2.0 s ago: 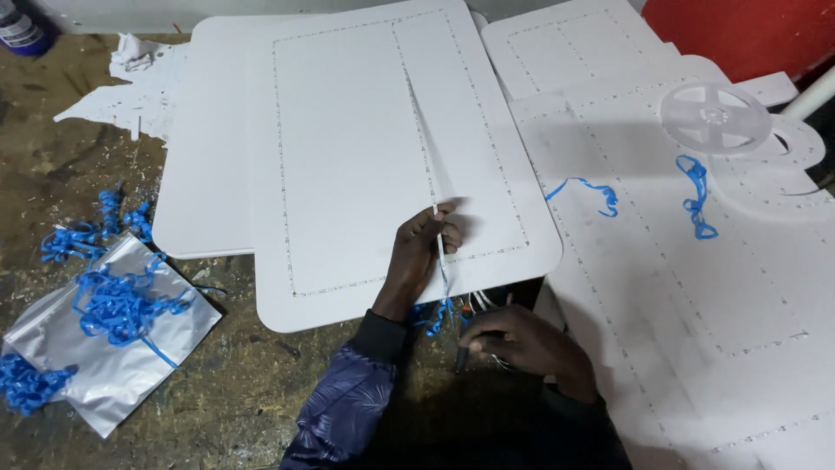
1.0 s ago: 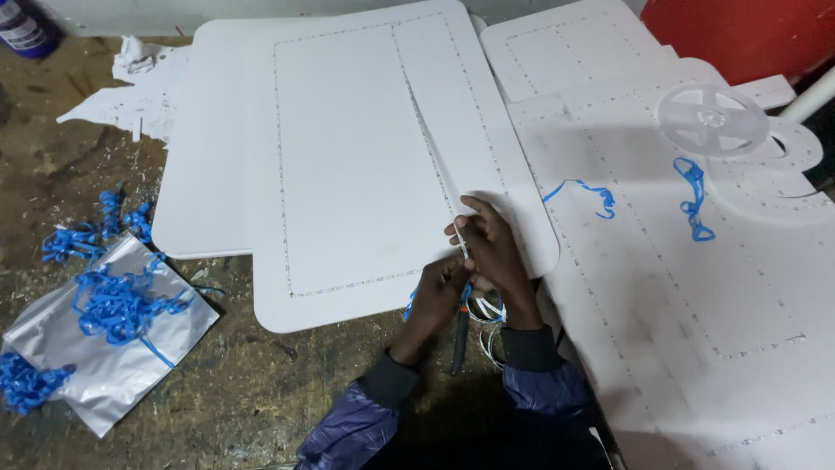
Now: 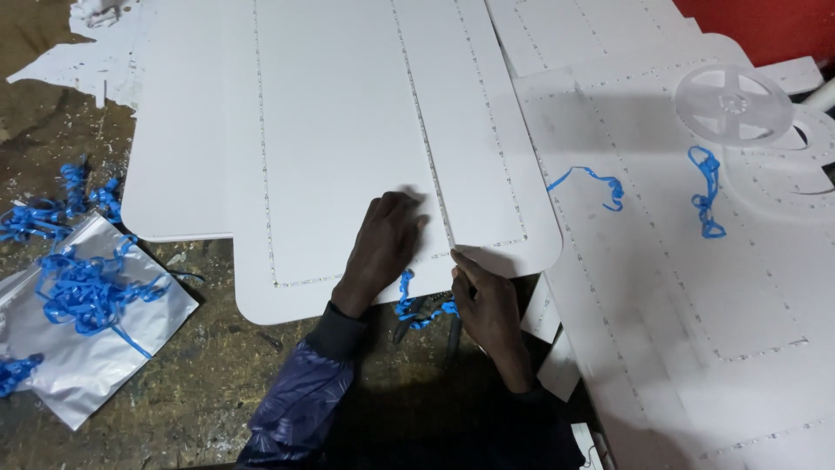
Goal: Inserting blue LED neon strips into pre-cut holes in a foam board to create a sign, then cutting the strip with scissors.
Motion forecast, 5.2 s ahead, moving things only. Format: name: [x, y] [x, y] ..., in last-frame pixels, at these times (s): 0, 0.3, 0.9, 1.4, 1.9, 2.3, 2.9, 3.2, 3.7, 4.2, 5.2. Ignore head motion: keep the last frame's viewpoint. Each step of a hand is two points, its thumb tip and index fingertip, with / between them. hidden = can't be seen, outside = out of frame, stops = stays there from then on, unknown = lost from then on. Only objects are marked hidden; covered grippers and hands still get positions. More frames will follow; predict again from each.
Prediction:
LED strip with blue backing: [451, 244] [448, 243] [446, 246] [445, 247] [445, 248] [445, 247] [442, 250] [444, 234] [429, 205] [428, 167] [428, 167]
left hand: [427, 219]/[424, 208] [427, 212]/[427, 190] [428, 212]/[432, 191] [427, 212]/[434, 189] [429, 213]/[435, 192] [429, 213]/[437, 193] [438, 255]/[447, 225] [433, 245]/[444, 222] [417, 222]/[434, 190] [413, 121]/[410, 91] [453, 246]/[445, 209]
right hand: [454, 279]/[448, 254] [454, 281]/[448, 257] [452, 282]/[444, 263] [452, 284]/[445, 263] [452, 283]/[444, 260] [452, 283]/[444, 263] [444, 283]/[441, 269] [443, 253]/[445, 213] [407, 240]/[429, 193] [400, 167]/[416, 133] [445, 147]/[438, 135]

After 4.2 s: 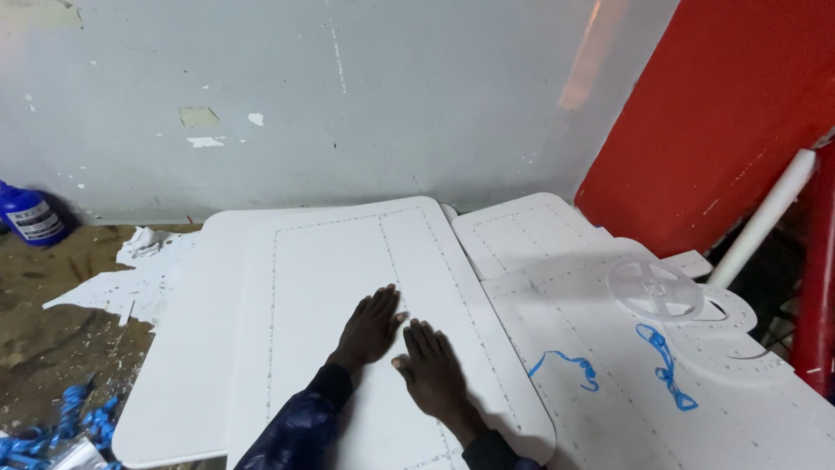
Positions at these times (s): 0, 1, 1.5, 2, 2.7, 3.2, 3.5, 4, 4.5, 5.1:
LED strip with blue backing: [417, 359] [417, 359] outside outside [429, 439] [426, 435] [429, 429] [426, 428] [399, 422] [379, 395]
left hand: [401, 317]/[397, 292] [448, 441]/[437, 399] outside outside outside/[427, 462] [419, 461]/[423, 450] [423, 468]/[429, 461] [420, 466]/[428, 450] [383, 449]/[388, 442] [357, 405]/[352, 407]
right hand: [393, 361]/[406, 329] [431, 340]/[424, 329] [467, 436]/[453, 421] [462, 442]/[448, 426] [440, 413]/[428, 414] [435, 412]/[419, 417] [430, 392]/[414, 395] [425, 392]/[421, 402] [427, 392]/[427, 392] [423, 389]/[424, 390]

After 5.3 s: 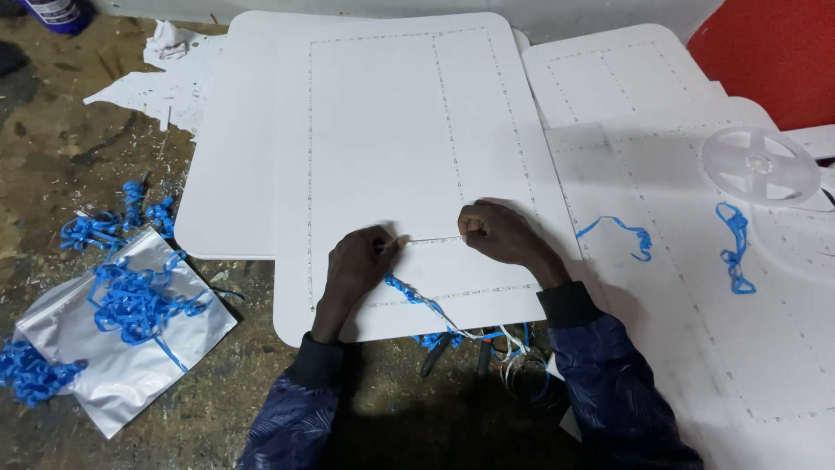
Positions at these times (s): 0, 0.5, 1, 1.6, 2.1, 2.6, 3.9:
LED strip with blue backing: [420, 240] [415, 239] [418, 240] [408, 243] [384, 241] [371, 246] [338, 277]
left hand: [402, 241]/[394, 244] [401, 241]/[394, 244] [401, 244]/[393, 244] [396, 243]/[391, 250] [366, 242]/[354, 246] [361, 248]/[353, 248] [294, 248]/[291, 252]
right hand: [467, 238]/[463, 236] [460, 241]/[455, 227] [472, 237]/[471, 231] [472, 242]/[460, 243] [470, 240]/[457, 242] [464, 251]/[447, 247] [416, 283]/[399, 263]

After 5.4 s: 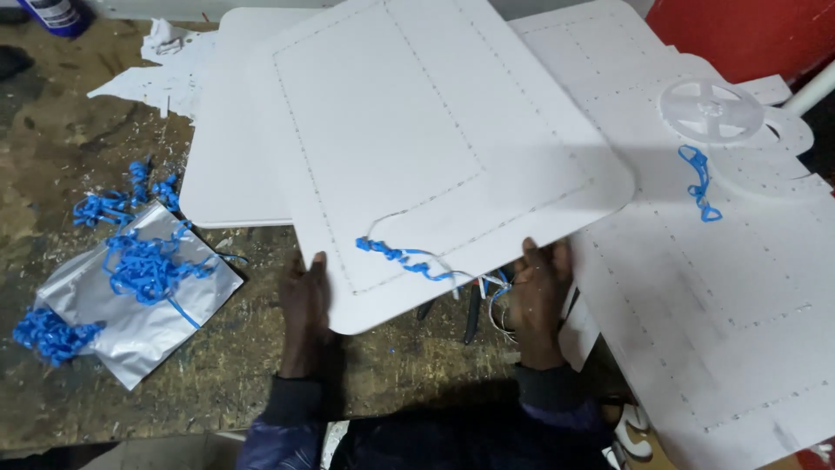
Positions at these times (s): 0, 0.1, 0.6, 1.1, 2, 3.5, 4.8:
white foam sign board: [424, 144] [439, 137] [464, 132] [459, 146] [459, 131] stops
LED strip with blue backing: [372, 232] [372, 232] [372, 232] [504, 273] [453, 205] [497, 161] [496, 162]
left hand: [318, 251]/[312, 245] [366, 253]/[347, 252] [457, 242]/[430, 250] [441, 293]/[485, 308] [377, 207]/[366, 161] [475, 212]/[485, 208] [486, 204]/[485, 204]
right hand: [528, 238]/[547, 225] [558, 224]/[574, 212] [528, 252]/[535, 258] [457, 358]/[471, 376] [502, 211]/[497, 203] stops

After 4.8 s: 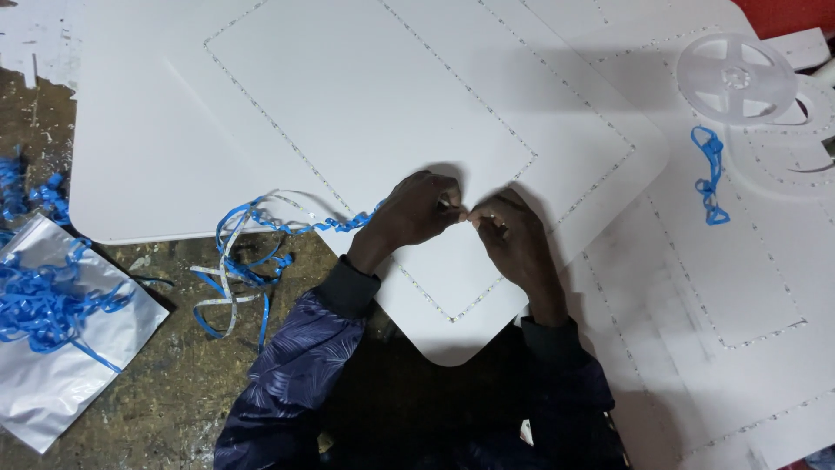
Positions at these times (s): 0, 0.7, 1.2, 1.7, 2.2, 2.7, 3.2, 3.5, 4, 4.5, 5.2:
LED strip with blue backing: [465, 215] [467, 216] [467, 215] [465, 213] [461, 211] [430, 183] [426, 179] [435, 191] [462, 212] stops
left hand: [458, 214]/[457, 211] [461, 214]/[458, 211] [463, 214]/[458, 209] [462, 212]/[459, 207] [454, 201]/[454, 198] [406, 158]/[397, 151] [403, 151]/[398, 147] [395, 168]/[404, 139] [454, 216]/[446, 210] [453, 211]/[451, 210] [451, 206]/[455, 209]
right hand: [479, 221]/[470, 219] [485, 211]/[480, 185] [476, 219]/[471, 217] [476, 225]/[470, 220] [472, 228]/[467, 221] [472, 224]/[462, 219] [474, 226]/[453, 206] [477, 226]/[462, 208] [480, 224]/[469, 217] [477, 222]/[477, 216] [489, 227]/[467, 215]

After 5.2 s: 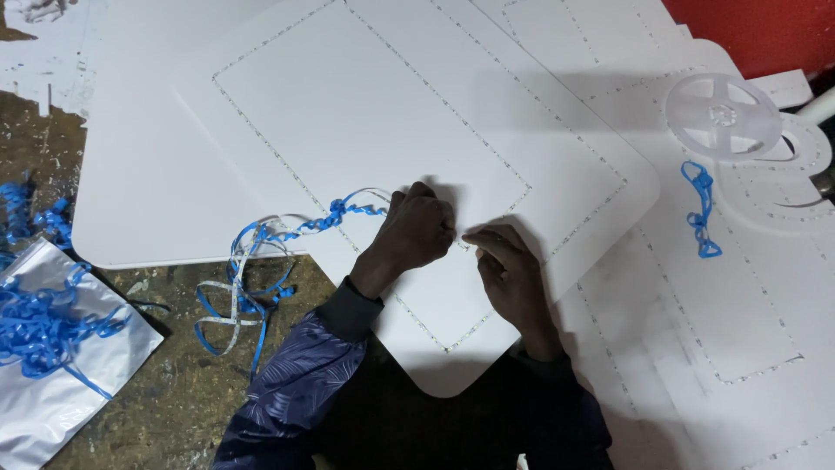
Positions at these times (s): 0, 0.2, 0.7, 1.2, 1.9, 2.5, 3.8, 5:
white foam sign board: [421, 150] [421, 150] [421, 150] [421, 150] [421, 150] [421, 150] [374, 198] [411, 183]
LED strip with blue backing: [459, 242] [454, 241] [430, 219] [428, 217] [421, 205] [407, 192] [363, 240] [434, 246]
left hand: [446, 234]/[450, 236] [442, 227]/[449, 222] [406, 192]/[404, 192] [406, 189]/[401, 189] [405, 187]/[403, 187] [411, 190]/[384, 140] [376, 342]/[389, 296] [400, 296]/[402, 291]
right hand: [483, 255]/[461, 243] [479, 251]/[459, 248] [476, 253]/[456, 251] [475, 255]/[457, 251] [465, 240]/[439, 219] [496, 278]/[479, 253] [584, 283]/[600, 262] [450, 241]/[447, 237]

